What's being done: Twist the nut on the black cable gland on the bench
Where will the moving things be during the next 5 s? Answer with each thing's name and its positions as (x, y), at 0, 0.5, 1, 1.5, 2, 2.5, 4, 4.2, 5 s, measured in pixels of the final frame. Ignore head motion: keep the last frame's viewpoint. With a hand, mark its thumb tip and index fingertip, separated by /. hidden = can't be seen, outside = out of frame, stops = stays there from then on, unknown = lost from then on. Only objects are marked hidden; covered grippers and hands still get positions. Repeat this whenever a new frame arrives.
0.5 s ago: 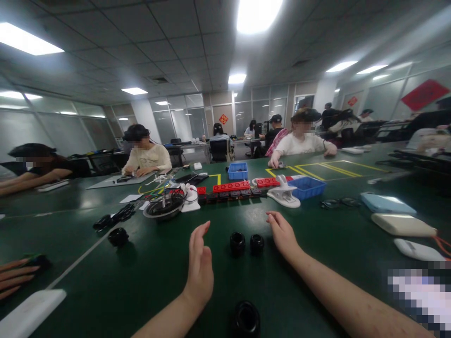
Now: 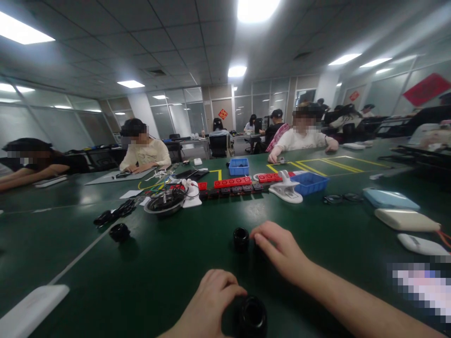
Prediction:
black cable gland with nut: (252, 317) (239, 313) (247, 311) (244, 316) (255, 319) (248, 319) (249, 317) (246, 320) (246, 320)
left hand: outside/(248, 296) outside/(242, 311) (253, 337)/(246, 309) outside/(247, 317) outside/(247, 318) outside/(252, 315) outside/(242, 323) outside/(243, 323) outside/(240, 323)
right hand: (256, 235)/(251, 242) (250, 324)/(242, 311) (254, 320)/(248, 305) outside (256, 295)/(248, 266) (256, 328)/(250, 317) (252, 306)/(246, 283) (254, 315)/(246, 278) outside/(242, 317)

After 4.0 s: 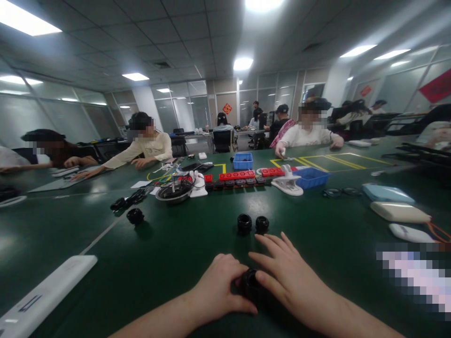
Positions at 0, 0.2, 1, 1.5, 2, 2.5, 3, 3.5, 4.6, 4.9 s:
black cable gland with nut: (250, 283) (248, 284) (248, 285) (245, 288) (243, 289) (243, 273) (244, 272) (257, 293) (250, 290) (250, 287)
left hand: (258, 319)/(245, 289) (258, 319)/(245, 288) (257, 313)/(243, 288) (253, 310)/(244, 288) (249, 300)/(250, 281) (243, 282)/(235, 260) (249, 293)/(240, 252) (267, 329)/(258, 269) (254, 320)/(253, 281) (251, 311)/(254, 279)
right hand: (254, 272)/(248, 257) (255, 278)/(249, 252) (260, 300)/(245, 281) (260, 301)/(241, 282) (262, 301)/(237, 284) (262, 293)/(239, 273) (257, 288)/(241, 256) (259, 306)/(249, 284) (266, 305)/(246, 279) (265, 302)/(245, 276)

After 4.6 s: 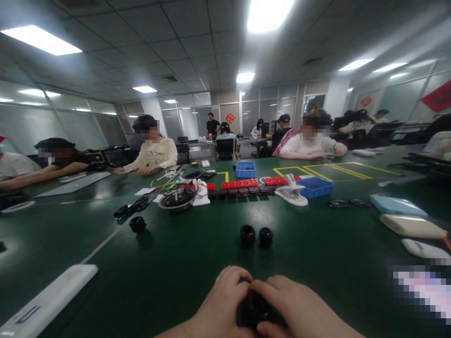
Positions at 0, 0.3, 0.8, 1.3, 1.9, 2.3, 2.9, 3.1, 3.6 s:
left hand: outside/(257, 299) (255, 334)/(257, 296) outside/(258, 298) (263, 334)/(255, 304) (261, 331)/(250, 307) outside/(257, 307) outside/(260, 297) outside/(255, 305) outside/(255, 304)
right hand: (271, 327)/(250, 296) (270, 323)/(248, 292) (266, 296)/(261, 295) (257, 310)/(248, 299) (255, 320)/(271, 335) (258, 290)/(257, 281) (260, 303)/(260, 300) (260, 303)/(262, 302) (257, 323)/(264, 302)

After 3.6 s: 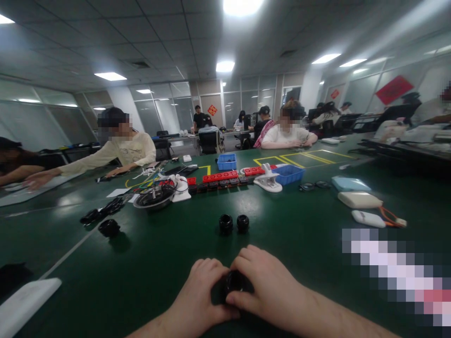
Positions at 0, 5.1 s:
black cable gland with nut: (232, 286) (241, 268)

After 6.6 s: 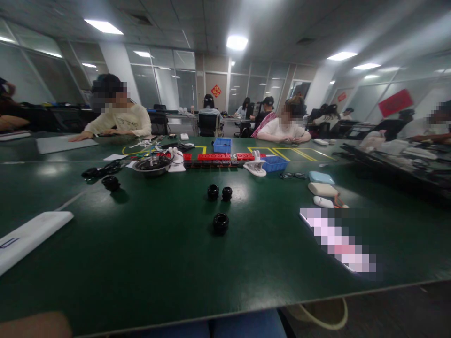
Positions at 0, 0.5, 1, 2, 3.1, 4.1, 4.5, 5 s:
black cable gland with nut: (221, 223) (221, 223) (221, 223) (216, 233) (221, 234) (218, 230) stops

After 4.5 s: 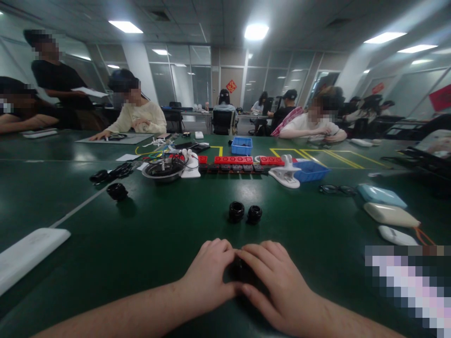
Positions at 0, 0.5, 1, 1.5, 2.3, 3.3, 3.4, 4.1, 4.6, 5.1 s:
right hand: (245, 284)/(234, 257) (247, 314)/(232, 279) (260, 278)/(266, 289) (249, 279)/(241, 256) (252, 276)/(240, 257) (251, 277)/(240, 258) (252, 276)/(240, 258) (251, 278)/(240, 257) (247, 290)/(232, 265) (260, 301)/(258, 308)

